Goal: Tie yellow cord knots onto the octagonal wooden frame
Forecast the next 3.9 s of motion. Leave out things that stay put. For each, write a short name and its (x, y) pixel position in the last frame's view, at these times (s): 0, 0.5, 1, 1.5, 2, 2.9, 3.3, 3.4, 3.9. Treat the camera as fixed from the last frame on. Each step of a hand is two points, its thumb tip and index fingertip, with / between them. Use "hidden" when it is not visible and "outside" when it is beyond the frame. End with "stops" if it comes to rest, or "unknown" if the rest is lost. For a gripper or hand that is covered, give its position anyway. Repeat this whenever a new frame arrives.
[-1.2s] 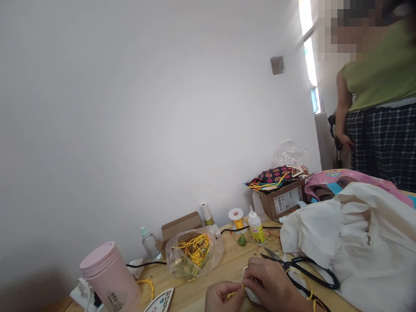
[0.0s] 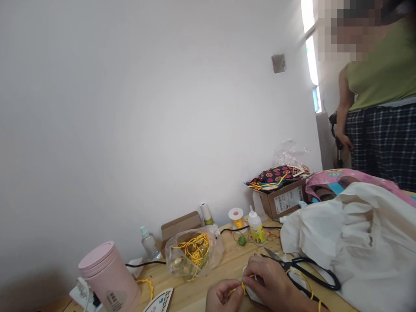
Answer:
right hand: (246, 278)/(246, 284) (249, 280)/(247, 288) (250, 271)/(249, 279) (272, 235)/(282, 249) (246, 289)/(244, 285) (248, 271)/(250, 286) (249, 264)/(252, 276) (248, 262)/(251, 274) (250, 283)/(241, 293)

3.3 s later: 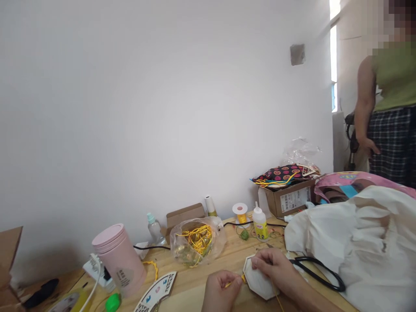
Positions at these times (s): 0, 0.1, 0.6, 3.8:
left hand: (243, 276)/(244, 282) (242, 276)/(243, 281) (242, 277)/(244, 280) (238, 272)/(233, 267)
right hand: (251, 257)/(254, 269) (251, 254)/(252, 266) (253, 275)/(243, 283) (288, 233)/(309, 271)

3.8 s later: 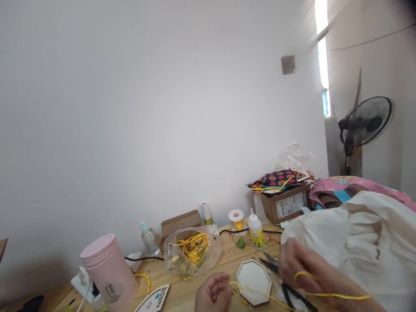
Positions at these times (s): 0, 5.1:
left hand: (233, 284)/(228, 279) (243, 293)/(246, 300)
right hand: (281, 242)/(303, 282) (249, 299)/(245, 298)

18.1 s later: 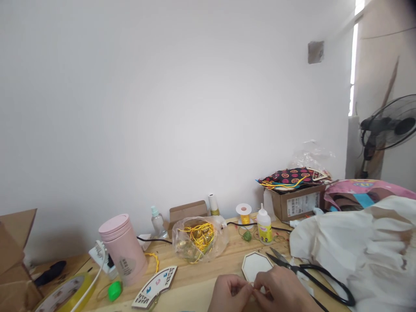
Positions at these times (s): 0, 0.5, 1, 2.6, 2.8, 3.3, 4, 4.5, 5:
yellow cord: (252, 285) (251, 285) (249, 283) (250, 284) (251, 284) (256, 293) (251, 286) stops
left hand: (253, 284)/(254, 291) (256, 284)/(253, 294) (252, 279)/(247, 285) (253, 291)/(249, 276) (253, 292)/(249, 276) (252, 290)/(247, 279) (252, 284)/(247, 277) (247, 282)/(250, 284) (250, 281)/(252, 284)
right hand: (258, 288)/(255, 293) (262, 290)/(255, 292) (261, 287)/(255, 290) (257, 286)/(251, 294) (260, 286)/(253, 292) (283, 311)/outside (258, 288)/(255, 273) (262, 274)/(259, 281) (262, 265)/(261, 271)

